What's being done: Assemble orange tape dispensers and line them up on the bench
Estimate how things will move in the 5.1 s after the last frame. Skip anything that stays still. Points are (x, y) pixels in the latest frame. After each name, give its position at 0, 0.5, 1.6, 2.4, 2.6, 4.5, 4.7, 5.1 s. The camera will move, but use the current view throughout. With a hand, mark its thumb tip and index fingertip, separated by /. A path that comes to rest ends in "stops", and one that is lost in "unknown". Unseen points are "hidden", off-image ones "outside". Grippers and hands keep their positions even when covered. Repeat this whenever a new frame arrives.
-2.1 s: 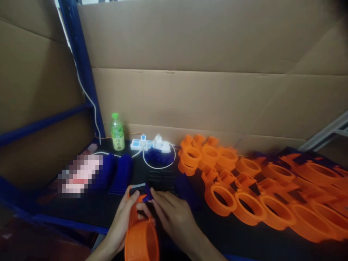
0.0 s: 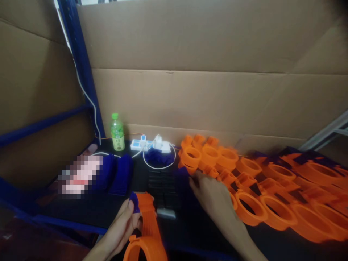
orange tape dispenser body: (146, 232) (152, 240) (155, 240) (149, 240) (149, 240) hidden hidden (289, 164)
small blue side cap: (134, 202) (132, 202) (133, 211) (130, 228) (130, 228) hidden hidden hidden
blue dispenser cover: (184, 181) (146, 201) (156, 211) (160, 233) (161, 232) hidden hidden hidden
left hand: (135, 197)/(148, 195) (133, 199)/(143, 191) (141, 211)/(138, 189) (141, 243)/(145, 198) (138, 243)/(144, 197) (144, 194)/(153, 198) stops
right hand: (193, 177)/(197, 182) (156, 215)/(154, 211) (154, 214)/(160, 205) (153, 206)/(152, 203) (152, 206)/(152, 203) unknown

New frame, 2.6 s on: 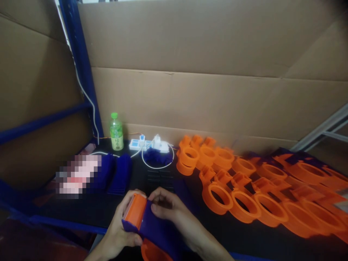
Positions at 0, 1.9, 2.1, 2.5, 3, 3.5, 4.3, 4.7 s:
orange tape dispenser body: (150, 238) hidden hidden (281, 164) stops
orange tape dispenser body: (244, 166) (244, 166) (244, 166) (244, 166) (247, 160) (159, 219) (132, 227) (137, 229)
left hand: (138, 241)/(143, 196) (143, 193)/(152, 198) (143, 193)/(152, 198) (144, 193)/(152, 198) (142, 194)/(153, 199) (140, 215)/(151, 193) (135, 193)/(146, 192) (140, 193)/(145, 189)

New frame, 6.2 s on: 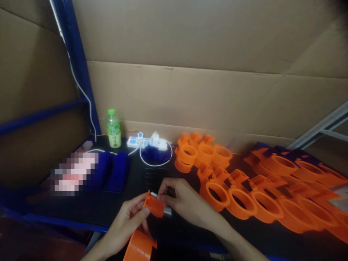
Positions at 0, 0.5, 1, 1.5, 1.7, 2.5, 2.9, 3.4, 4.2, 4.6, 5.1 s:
orange tape dispenser body: (142, 233) (141, 230) (138, 228) (143, 226) (144, 227) (143, 227) (139, 227) (139, 228) (139, 226) (140, 227) (138, 230)
metal cutter blade: (154, 195) (153, 188) (145, 182) (143, 182) (144, 184) (139, 185) (140, 182) (139, 183) (137, 182) (136, 183) (137, 185)
black roller: hidden hidden (169, 175) (159, 184) (149, 190) (140, 191) (140, 187) (139, 188) (138, 187) (137, 187) hidden
small blue side cap: hidden hidden hidden hidden hidden hidden hidden (162, 156) (152, 173) (144, 189) (142, 192)
left hand: (150, 206)/(154, 192) (145, 196)/(151, 189) (141, 191)/(146, 186) (141, 193)/(144, 187) (143, 194)/(146, 189) (144, 195)/(145, 185) (140, 192)/(144, 185) (140, 191)/(144, 188) (138, 189)/(143, 187) (138, 188)/(140, 188) (137, 190)/(137, 185)
right hand: (163, 196)/(162, 199) (161, 174)/(162, 178) (171, 178)/(166, 174) (165, 185)/(162, 178) (159, 191)/(152, 188) (150, 188)/(142, 179) (164, 159)/(161, 157) (161, 160)/(161, 156) (157, 170)/(157, 172) (151, 196)/(146, 187) (149, 201)/(141, 197)

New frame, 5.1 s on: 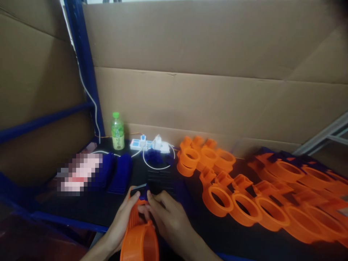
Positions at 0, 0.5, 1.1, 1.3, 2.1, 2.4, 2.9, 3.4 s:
orange tape dispenser body: (140, 232) (161, 233) (155, 232) (156, 230) (162, 240) (162, 238) (154, 239) (152, 239)
small blue side cap: (145, 194) (154, 193) (140, 200) (138, 195) (138, 203) (139, 205) (136, 219) (134, 222)
blue dispenser cover: (184, 194) (184, 194) (184, 194) (188, 195) (156, 203) (159, 207) (164, 230) (162, 232)
left hand: (140, 192)/(140, 186) (145, 200)/(152, 191) (142, 200)/(148, 198) (142, 195)/(151, 196) (144, 208)/(142, 189) (145, 208)/(145, 191) (143, 222)/(142, 194) (140, 234)/(148, 196)
right hand: (151, 203)/(144, 198) (164, 207)/(154, 197) (195, 191)/(194, 193) (200, 193)/(193, 192) (161, 218)/(162, 212) (161, 213)/(164, 206) (158, 209)/(162, 208) (157, 203)/(155, 202)

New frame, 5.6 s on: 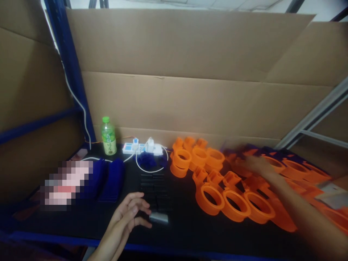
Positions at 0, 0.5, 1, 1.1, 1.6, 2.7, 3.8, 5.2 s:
orange tape dispenser body: (215, 157) (215, 157) (219, 144) (220, 143) (139, 227) (134, 240) (136, 243) (137, 239)
metal cutter blade: hidden hidden hidden hidden hidden (172, 212) (163, 204) (143, 192)
left hand: (136, 203)/(143, 193) (136, 203)/(143, 194) (137, 204)/(144, 195) (136, 204)/(144, 194) (126, 201)/(136, 198) (138, 204)/(145, 212) (143, 210)/(151, 215) (139, 202)/(144, 197)

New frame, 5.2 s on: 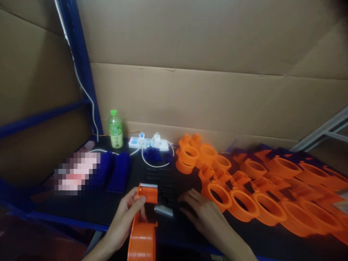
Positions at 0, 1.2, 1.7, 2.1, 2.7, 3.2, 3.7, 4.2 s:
metal cutter blade: (148, 186) (142, 188) (143, 189) (142, 189) (142, 189) (137, 184) stops
black roller: (181, 204) (143, 195) (144, 196) (143, 195) (143, 194) (139, 189) stops
small blue side cap: hidden hidden hidden hidden hidden (153, 174) (148, 187) (152, 185)
left hand: (145, 194)/(150, 190) (139, 192)/(143, 189) (140, 192)/(144, 190) (141, 193)/(143, 191) (141, 194)/(144, 192) (136, 188)/(139, 189) stops
right hand: (184, 204)/(179, 201) (155, 157)/(151, 153) (150, 152)/(152, 146) (152, 152)/(154, 146) (150, 149)/(153, 144) (158, 169)/(155, 169) (152, 195)/(149, 187) (158, 189)/(155, 183)

